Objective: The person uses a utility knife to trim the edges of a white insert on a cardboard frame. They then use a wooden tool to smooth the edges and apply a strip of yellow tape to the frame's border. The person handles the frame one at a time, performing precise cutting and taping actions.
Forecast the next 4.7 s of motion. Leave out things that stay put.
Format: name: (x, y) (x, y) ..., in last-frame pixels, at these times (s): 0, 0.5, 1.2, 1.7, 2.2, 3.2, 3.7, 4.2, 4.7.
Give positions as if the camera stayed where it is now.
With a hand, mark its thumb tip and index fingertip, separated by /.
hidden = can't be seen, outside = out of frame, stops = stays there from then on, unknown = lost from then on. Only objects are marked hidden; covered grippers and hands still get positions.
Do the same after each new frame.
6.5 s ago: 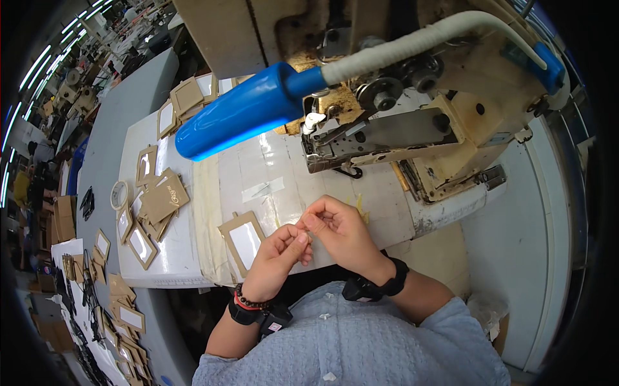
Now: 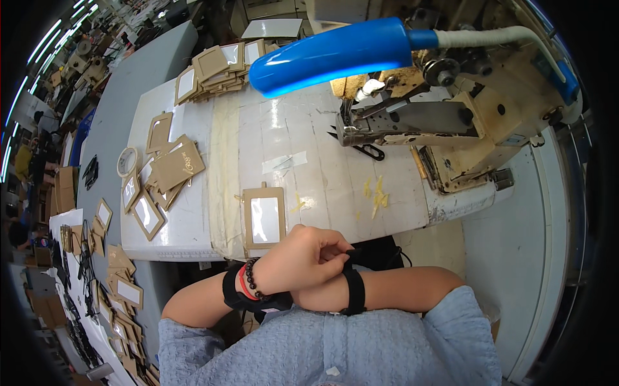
left hand: (342, 260)/(346, 252) (342, 276)/(352, 265) (366, 282)/(357, 265) (353, 257)/(347, 247) (359, 251)/(344, 236) (349, 242)/(339, 236) (349, 241)/(340, 225) (350, 255)/(338, 231) (355, 263)/(348, 239)

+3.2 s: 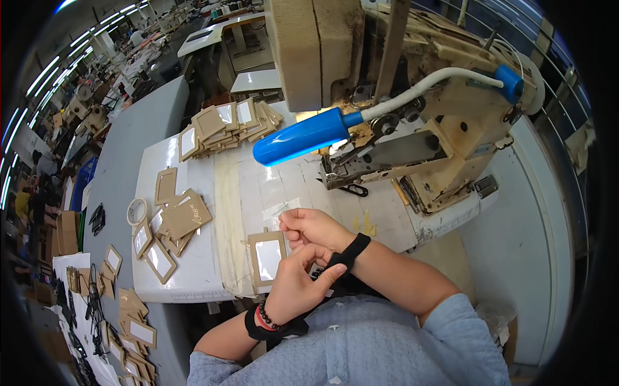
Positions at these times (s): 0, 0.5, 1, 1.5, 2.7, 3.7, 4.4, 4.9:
tan card holder frame with white insert: (268, 258) (268, 258) (268, 258) (268, 258) (277, 258) (319, 257) (314, 263) (314, 250)
left hand: (344, 268)/(334, 265) (344, 268)/(334, 256) (347, 281)/(334, 262) (353, 288)/(344, 269) (287, 256)/(265, 234) (308, 249)/(309, 247) (304, 256)/(304, 240) (304, 254)/(297, 242)
right hand: (281, 216)/(279, 223) (290, 201)/(293, 199) (287, 202)/(289, 203) (282, 227)/(283, 225) (347, 243)/(345, 242) (348, 244)/(348, 239) (332, 251)/(329, 243) (323, 260)/(321, 253)

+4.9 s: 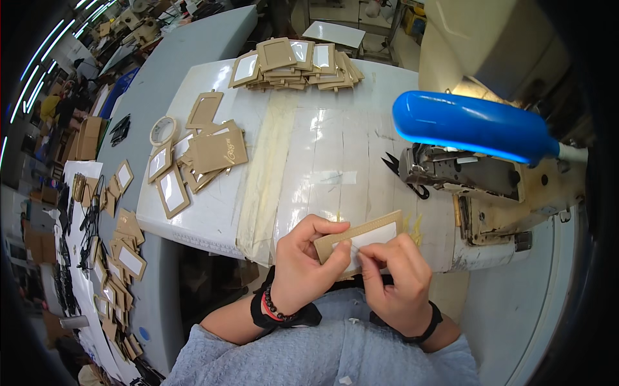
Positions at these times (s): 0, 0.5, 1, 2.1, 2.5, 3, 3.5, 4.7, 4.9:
tan card holder frame with white insert: (361, 244) (361, 246) (358, 244) (320, 254) (323, 254) (326, 253) (325, 252) (331, 255) (331, 257)
left hand: (347, 244)/(344, 227) (346, 248)/(342, 233) (343, 247)/(338, 234) (304, 237)/(308, 229) (307, 239)/(309, 229) (312, 243)/(312, 232) (313, 243)/(311, 231) (320, 241)/(319, 232) (319, 243)/(318, 231)
right hand: (365, 259)/(369, 252) (368, 255)/(372, 252) (364, 253)/(367, 252) (347, 248)/(341, 239) (357, 254)/(345, 243) (362, 257)/(347, 243) (363, 257)/(348, 241) (356, 249)/(354, 246) (355, 248)/(354, 245)

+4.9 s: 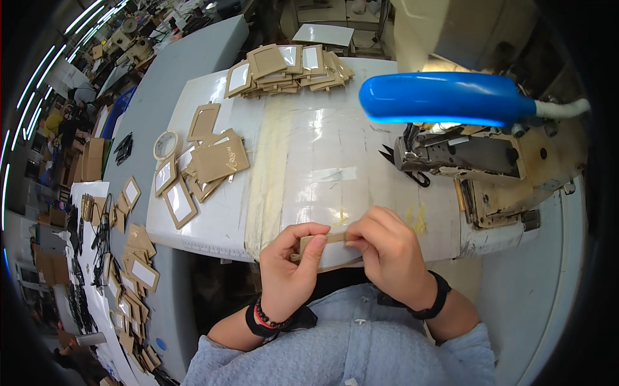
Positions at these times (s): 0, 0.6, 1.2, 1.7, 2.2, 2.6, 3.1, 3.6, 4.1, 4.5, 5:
tan card holder frame with white insert: (336, 251) (340, 254) (343, 246) (347, 231) (350, 232) (350, 239) (352, 247) (350, 248) (345, 239) (340, 237) (340, 237)
left hand: (323, 238)/(322, 227) (330, 236)/(334, 222) (334, 245)/(338, 225) (329, 238)/(328, 214) (331, 260)/(329, 214) (329, 255)/(329, 223) (331, 258)/(326, 226) (328, 259)/(326, 233) (325, 250)/(323, 231) unknown
right hand: (359, 240)/(357, 237) (361, 239)/(361, 238) (366, 236)/(361, 232) (371, 226)/(374, 221) (378, 207)/(375, 211) (377, 214)/(377, 216) (384, 229)/(389, 228) (374, 244)/(384, 243) (342, 249)/(349, 246) (337, 246)/(341, 245) (338, 246)/(341, 245)

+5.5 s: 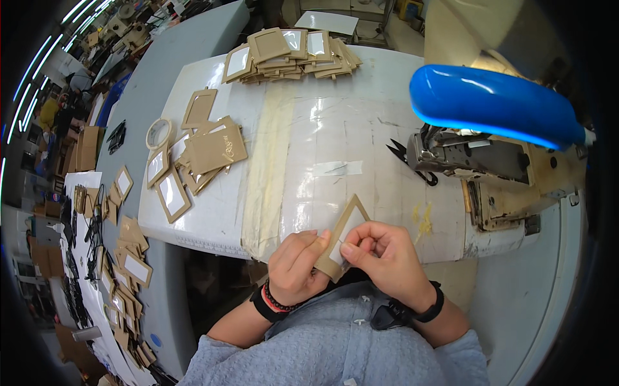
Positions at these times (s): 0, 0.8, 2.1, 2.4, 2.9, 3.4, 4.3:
tan card holder frame with white insert: (344, 237) (350, 230) (350, 238) (353, 241) (352, 239) (358, 283) (364, 297)
left hand: (326, 255)/(327, 231) (340, 257)/(338, 239) (340, 265)/(334, 248) (343, 265)/(342, 253) (339, 261)/(340, 246) (342, 275)/(348, 259) (342, 283)/(349, 266)
right hand: (343, 248)/(344, 247) (345, 247)/(350, 245) (357, 252)/(365, 251) (357, 250)/(362, 251) (352, 250)/(360, 250) (363, 259)/(364, 254) (423, 188)/(420, 200)

